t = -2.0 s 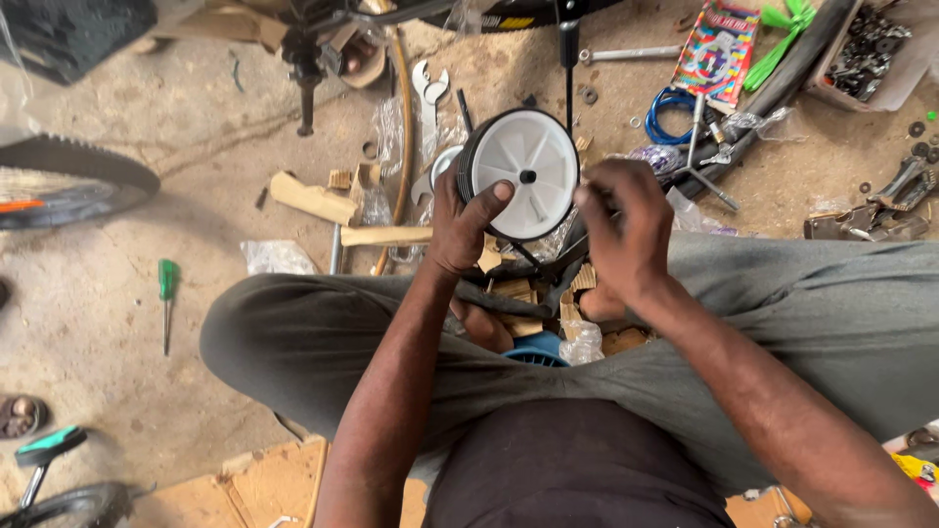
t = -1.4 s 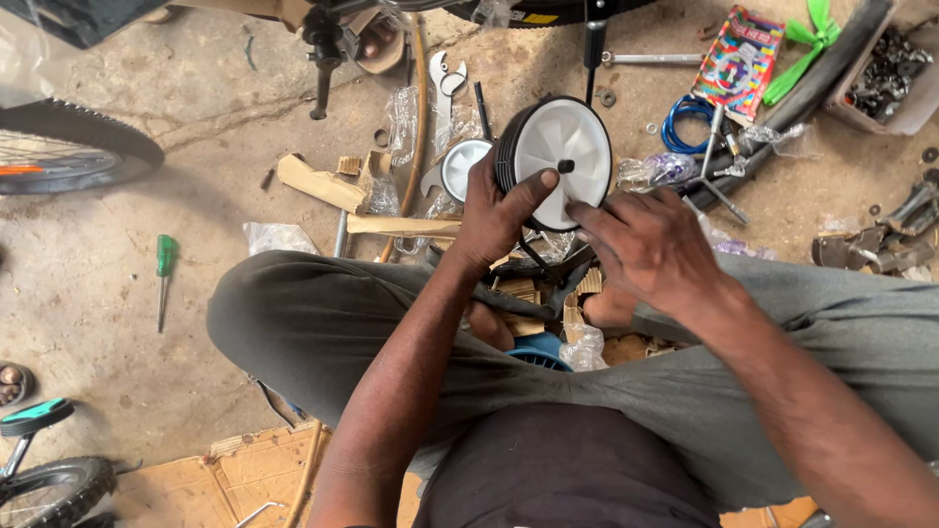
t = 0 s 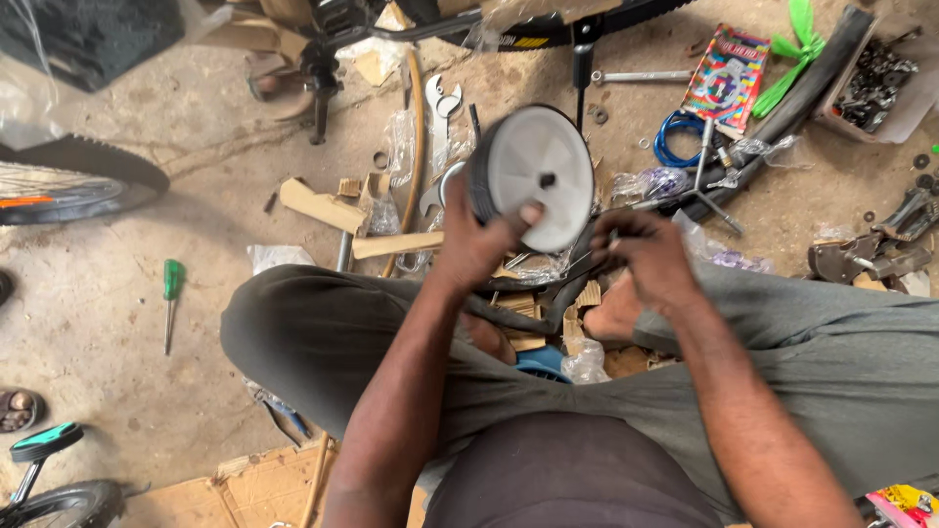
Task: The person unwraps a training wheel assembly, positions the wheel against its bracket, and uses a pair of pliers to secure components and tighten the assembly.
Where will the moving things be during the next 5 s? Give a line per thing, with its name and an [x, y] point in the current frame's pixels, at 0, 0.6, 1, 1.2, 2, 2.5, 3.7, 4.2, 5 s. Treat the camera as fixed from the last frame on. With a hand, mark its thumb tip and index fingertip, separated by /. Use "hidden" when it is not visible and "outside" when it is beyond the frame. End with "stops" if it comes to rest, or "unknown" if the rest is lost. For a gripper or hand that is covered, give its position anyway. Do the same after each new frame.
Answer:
white training wheel with black tyre and bracket: [538, 179] [544, 132] [602, 187] [622, 229] [637, 258] [628, 250] [594, 219] [557, 197] [542, 191]
small metal washer: [612, 242] [672, 180] [671, 160] [687, 220] [659, 250] [643, 253] hidden hidden hidden
left hand: [549, 217]/[519, 163] [533, 157]/[514, 121] [588, 216]/[572, 160] [615, 268]/[598, 209] [642, 311]/[628, 231] [635, 299]/[622, 223] [596, 204]/[573, 177] [557, 174]/[549, 155] [551, 177]/[535, 146]
right hand: [607, 250]/[597, 227] [677, 184]/[672, 161] [672, 175]/[673, 156] [694, 218]/[700, 199] [664, 255]/[671, 238] [645, 258]/[652, 241] [610, 254]/[623, 217] outside [676, 180]/[681, 172]

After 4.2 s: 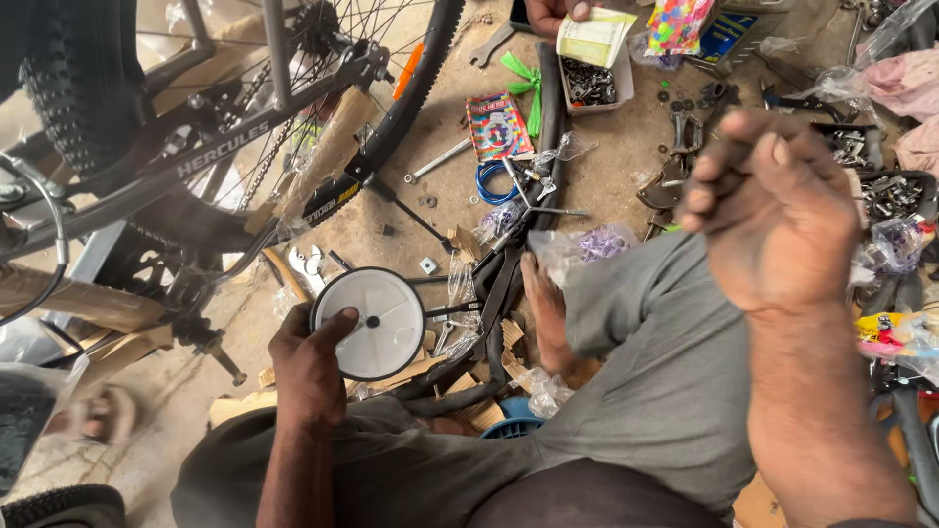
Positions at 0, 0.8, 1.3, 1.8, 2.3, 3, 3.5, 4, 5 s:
white training wheel with black tyre and bracket: [370, 323] [364, 322] [359, 333] [345, 299] [332, 294] [333, 313] [320, 309] [326, 291] [352, 296]
purple-printed plastic bag: [594, 245] [594, 245] [695, 239] [772, 309] [757, 312] stops
red screwdriver: hidden hidden hidden [671, 433] [671, 433] [669, 430] [630, 353] [567, 282] [567, 282]
left hand: [351, 311]/[344, 298] [358, 311]/[337, 295] [349, 321]/[325, 305] [336, 290]/[317, 273] [326, 275]/[305, 258] [320, 319]/[296, 291] [330, 288]/[310, 273] [327, 269]/[307, 253] [335, 290]/[301, 271]
right hand: [780, 148]/[734, 148] [435, 253]/[432, 246] [564, 205]/[575, 171] [778, 317]/[798, 310] [782, 434]/[787, 438] [663, 441]/[658, 432] [631, 352]/[628, 348] [767, 363]/[779, 355] [600, 305]/[603, 291]

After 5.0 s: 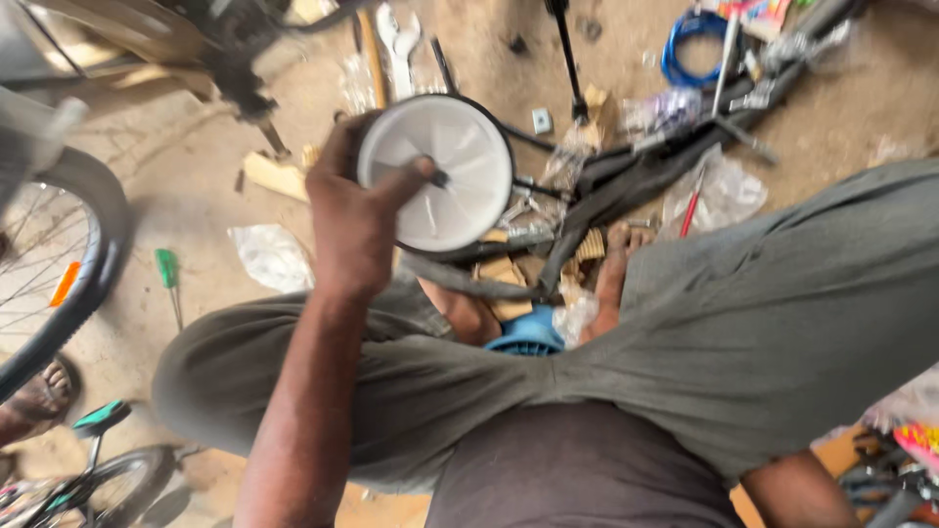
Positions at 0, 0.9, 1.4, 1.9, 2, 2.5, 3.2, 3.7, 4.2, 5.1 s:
white training wheel with black tyre and bracket: [436, 176] [414, 124] [429, 144] [432, 155] [420, 156] [450, 168] [456, 203] [469, 217] stops
red-handled slip-joint pliers: [728, 339] [728, 339] [718, 300] [815, 271] outside [736, 222] [738, 237] [660, 222] stops
left hand: [420, 163]/[390, 116] [413, 113]/[396, 63] [426, 130]/[400, 81] [423, 143]/[390, 95] [413, 138]/[377, 92] [437, 150]/[407, 98] [441, 180]/[429, 145] [457, 198]/[438, 131] [462, 205]/[443, 136] [464, 207]/[442, 135]
right hand: [698, 278]/[711, 266] [668, 321]/[675, 313] [715, 311]/[738, 288] [845, 261]/[832, 261] outside/[937, 234] [662, 282]/[663, 254] [708, 314]/[688, 259] [723, 267]/[618, 203] [720, 251]/[621, 194] [731, 254]/[639, 194]

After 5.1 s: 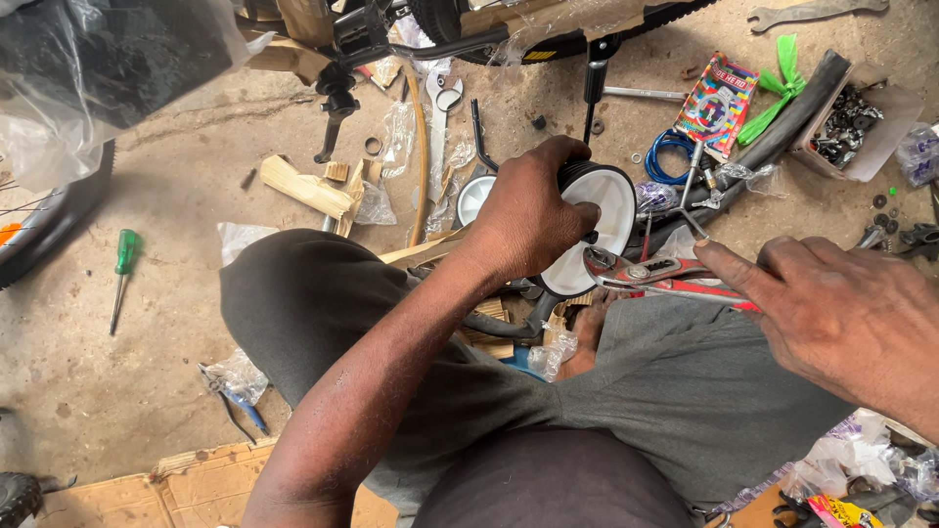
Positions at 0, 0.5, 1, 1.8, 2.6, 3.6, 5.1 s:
white training wheel with black tyre and bracket: [585, 230] [605, 233] [602, 233] [607, 234] [614, 238] [597, 217] [589, 193]
red-handled slip-joint pliers: [681, 283] [623, 342] [669, 324] [680, 313] [672, 331] [637, 355] [684, 336]
left hand: [589, 214]/[579, 151] [605, 223]/[600, 164] [604, 222]/[595, 163] [609, 224]/[601, 164] [616, 229]/[605, 172] [600, 201]/[584, 153] [604, 157]/[592, 136]
right hand: [776, 313]/[713, 250] [624, 375]/[613, 374] [687, 376]/[680, 304] [741, 370]/[709, 282] [669, 368]/[663, 351] [648, 382]/[584, 344] [657, 370]/[647, 359]

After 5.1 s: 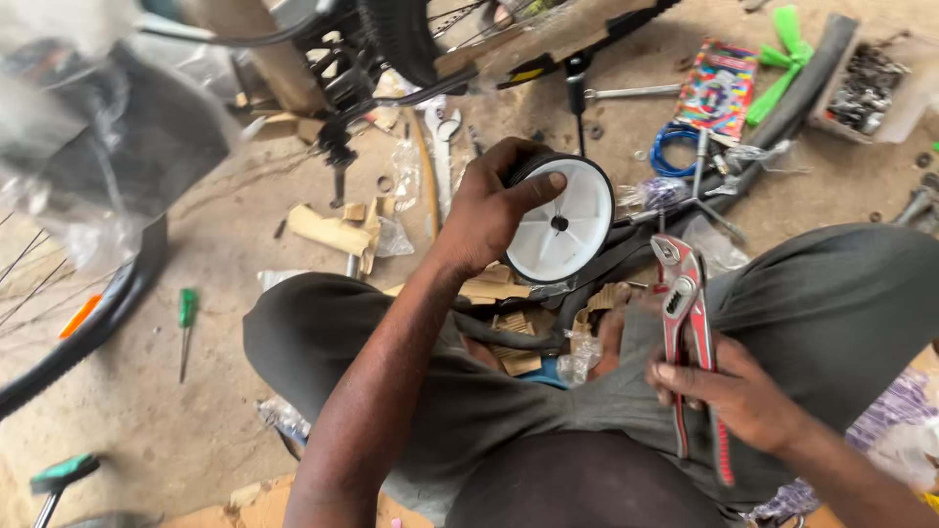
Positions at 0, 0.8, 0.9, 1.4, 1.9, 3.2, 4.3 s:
white training wheel with black tyre and bracket: [558, 220] [612, 268] [613, 267] [613, 262] [617, 240] [656, 270] [633, 245]
red-handled slip-joint pliers: [690, 340] [675, 366] [676, 366] [676, 364] [734, 362] [715, 383] [721, 362]
left hand: [562, 186]/[553, 166] [646, 220]/[633, 220] [647, 222]/[634, 222] [647, 222]/[637, 221] [631, 192]/[625, 188] [680, 244]/[668, 221] [634, 224]/[636, 193]
right hand: [668, 379]/[658, 368] [726, 439]/[625, 352] [725, 438]/[628, 357] [698, 405]/[626, 364] [702, 375]/[669, 342] [753, 446]/[673, 364] [692, 387]/[664, 350]

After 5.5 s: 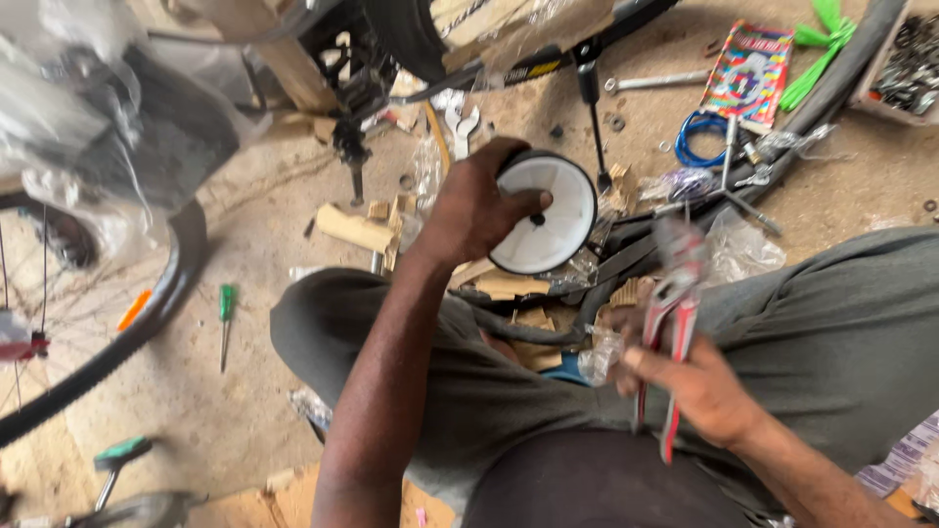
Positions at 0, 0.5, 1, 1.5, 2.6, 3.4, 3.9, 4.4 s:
white training wheel with black tyre and bracket: [538, 214] [600, 238] [619, 245] [627, 241] [569, 178] [571, 208] [565, 211] [573, 210]
red-handled slip-joint pliers: [669, 330] [685, 349] [704, 346] [711, 341] [709, 342] [666, 319] [679, 258] [677, 322]
left hand: [547, 198]/[531, 152] [591, 232]/[598, 172] [609, 247]/[623, 185] [615, 260]/[637, 182] [572, 171]/[563, 128] [570, 199]/[566, 162] [566, 208]/[564, 164] [574, 205]/[573, 164]
right hand: [638, 353]/[616, 326] [727, 414]/[656, 345] [730, 411]/[663, 339] [733, 404]/[678, 338] [673, 364]/[658, 325] [697, 362]/[655, 284] [733, 322]/[689, 302] [675, 378]/[648, 314]

